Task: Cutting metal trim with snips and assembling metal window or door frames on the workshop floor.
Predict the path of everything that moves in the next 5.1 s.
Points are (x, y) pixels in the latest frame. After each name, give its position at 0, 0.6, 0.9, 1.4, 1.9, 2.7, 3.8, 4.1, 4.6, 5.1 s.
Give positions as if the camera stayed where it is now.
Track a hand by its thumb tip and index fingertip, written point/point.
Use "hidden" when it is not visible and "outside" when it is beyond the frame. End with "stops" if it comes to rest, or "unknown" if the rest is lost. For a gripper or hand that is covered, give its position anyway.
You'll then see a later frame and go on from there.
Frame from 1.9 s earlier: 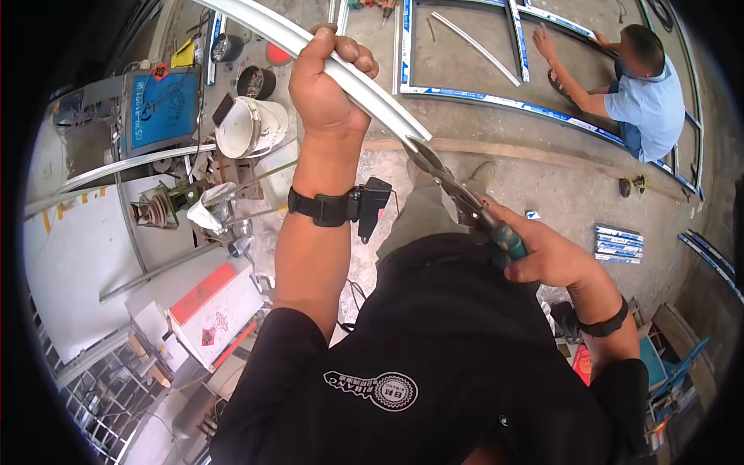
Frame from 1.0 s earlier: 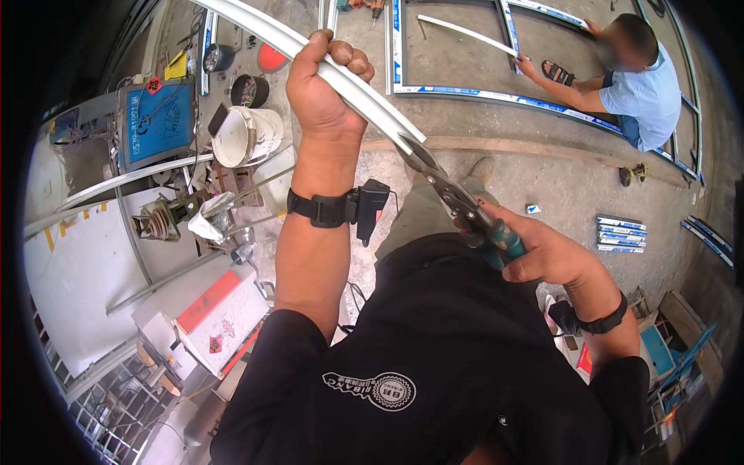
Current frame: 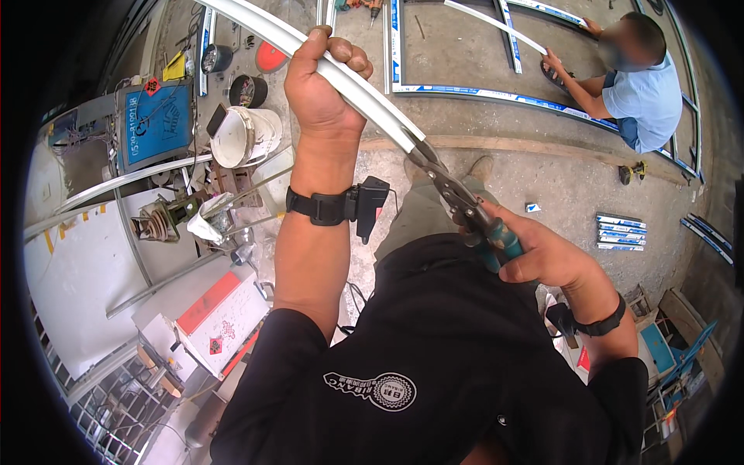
white metal trim strip: (309, 52) (318, 57) (322, 58) (325, 57) (326, 58) (323, 59) (338, 52) (337, 50) (347, 47) (351, 46)
right hand: (506, 273)/(471, 202) (507, 281)/(477, 203) (505, 280)/(476, 202) (501, 282)/(473, 199) (501, 275)/(477, 194) (512, 282)/(480, 201) (500, 277)/(468, 212) (498, 271)/(479, 246) (509, 262)/(472, 222) (504, 272)/(476, 239)

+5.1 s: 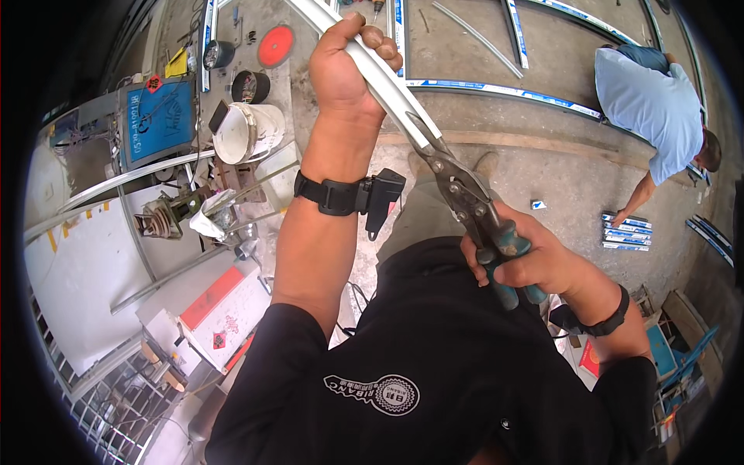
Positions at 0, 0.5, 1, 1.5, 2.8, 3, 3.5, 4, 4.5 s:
white metal trim strip: (346, 42) (355, 38) (335, 30) (294, 46) (324, 58) (324, 55) (323, 51) stops
green-handled tin snips: (474, 212) (472, 204) (478, 199) (495, 143) (499, 130) (500, 128) (502, 121) stops
left hand: (352, 16)/(361, 30) (363, 15)/(371, 26) (347, 15)/(363, 21) (325, 16)/(345, 10) (355, 36)/(367, 22) (355, 36)/(367, 22) (355, 30)/(366, 15) (355, 29)/(368, 15) (361, 25)/(373, 12)
right hand: (504, 277)/(476, 241) (506, 269)/(465, 223) (524, 256)/(471, 200) (508, 231)/(492, 139) unknown

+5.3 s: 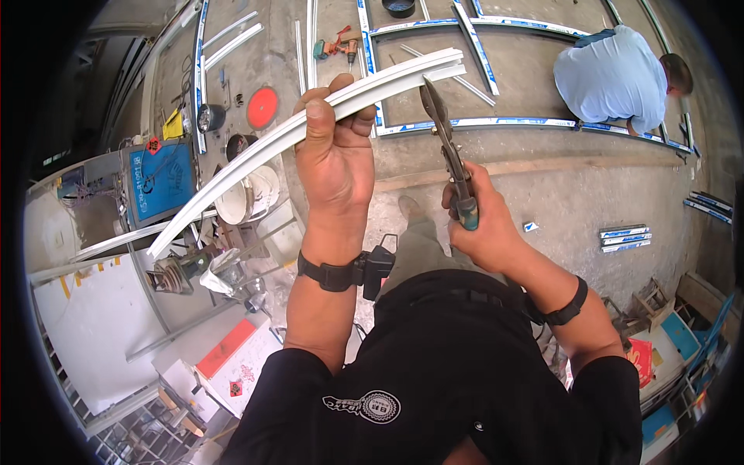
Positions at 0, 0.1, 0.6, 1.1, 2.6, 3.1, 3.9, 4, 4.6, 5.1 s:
white metal trim strip: (293, 128) (295, 125) (302, 107) (323, 96) (377, 21) (420, 97) (422, 97) (425, 102) (448, 124) (449, 124)
green-handled tin snips: (453, 160) (457, 157) (511, 152) (525, 159) (543, 201) (547, 174) (531, 132) (523, 130) (536, 109) (526, 101)
left hand: (310, 104)/(325, 90) (311, 98)/(327, 85) (309, 81)/(328, 74) (324, 66)/(343, 63) (352, 108)/(337, 102) (365, 138)/(356, 133) (374, 127)/(372, 120) (380, 126)/(379, 120) (416, 136)/(416, 130) (418, 135)/(419, 128)
right hand: (457, 223)/(455, 163) (460, 219)/(459, 165) (507, 216)/(514, 152) (539, 218)/(541, 144) (552, 237)/(541, 204) (555, 200)/(554, 185) (543, 152)/(536, 133) (534, 147)/(529, 129) (543, 125)/(542, 112) (513, 115)/(510, 100)

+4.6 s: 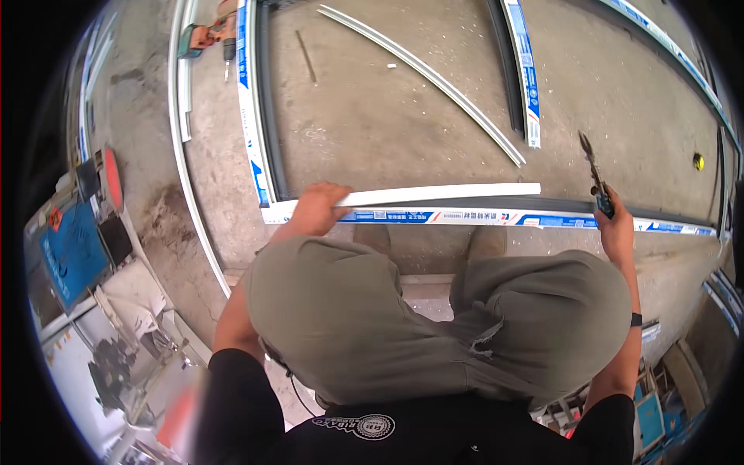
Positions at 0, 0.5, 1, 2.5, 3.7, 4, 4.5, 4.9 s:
white metal trim strip: (413, 193) (406, 202) (379, 205) (371, 205) (433, 213) stops
green-handled tin snips: (596, 178) (582, 155) stops
short aluminum frame bar with blue-white film: (520, 52) (520, 52) (520, 52) (520, 52) (501, 17) (493, 14) (534, 29) (585, 63)
left hand: (346, 211)/(349, 194) (351, 206)/(357, 187) (357, 209)/(361, 194) (343, 219)/(337, 198) (269, 257)/(256, 236) (195, 257)/(185, 245) (374, 181)/(373, 96) (528, 84)/(490, 58)
right hand: (599, 216)/(605, 188) (554, 187)/(558, 157) (510, 207)/(508, 193) (501, 210)/(490, 197) (513, 161)/(534, 137) (505, 144)/(522, 134) (537, 143)/(543, 133) (586, 162)/(582, 157)

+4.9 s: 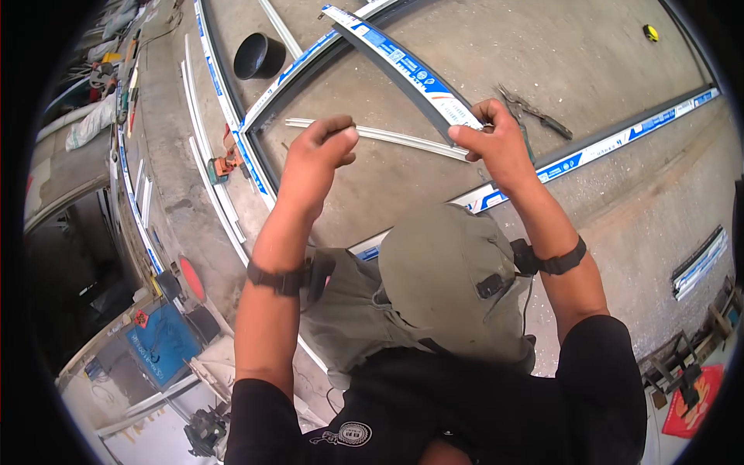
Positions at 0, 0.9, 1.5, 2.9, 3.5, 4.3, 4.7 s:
short aluminum frame bar with blue-white film: (405, 67) (384, 92) (400, 100) (379, 77) (139, 242) hidden hidden
left hand: (352, 130)/(349, 120) (382, 63)/(404, 71) (402, 70)/(416, 78) (403, 67)/(408, 76) (294, 327)/(332, 293) unknown
right hand: (453, 132)/(469, 126) (465, 157)/(445, 123) (470, 159)/(466, 161) (493, 391)/(457, 313) outside/(439, 411) outside unknown

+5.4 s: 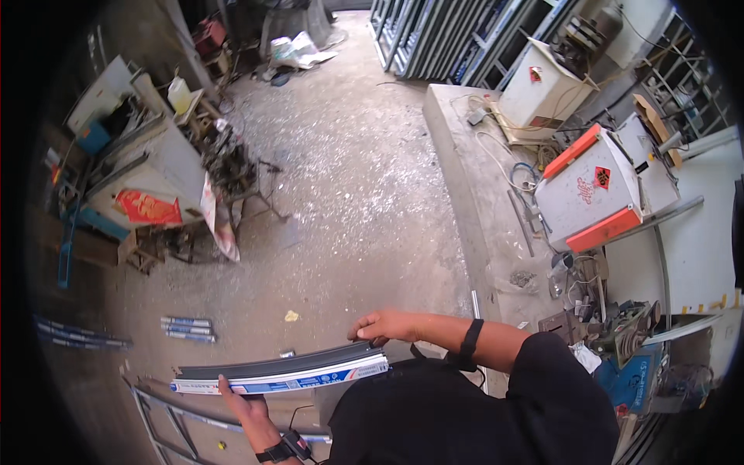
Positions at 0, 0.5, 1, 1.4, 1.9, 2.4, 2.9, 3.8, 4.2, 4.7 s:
short aluminum frame bar with blue-white film: (279, 374) (296, 235) (365, 143) (414, 106) (441, 83) (482, 87) (486, 41) hidden hidden hidden
left hand: (219, 376)/(226, 367) (251, 216)/(259, 218) (339, 113)/(343, 119) (382, 88)/(386, 96) (426, 74)/(430, 82) (470, 72)/(472, 81) (481, 16)/(480, 23) (455, 20)/(451, 23) (477, 27)/(476, 27) (510, 53)/(509, 47)
right hand: (359, 335)/(351, 340) (390, 259)/(377, 257) (434, 196)/(426, 186) (467, 132)/(463, 124) (481, 99)/(479, 96) (512, 110)/(509, 109) (609, 95)/(608, 98) (696, 82)/(700, 84) (702, 105)/(710, 108) (702, 98)/(711, 98)

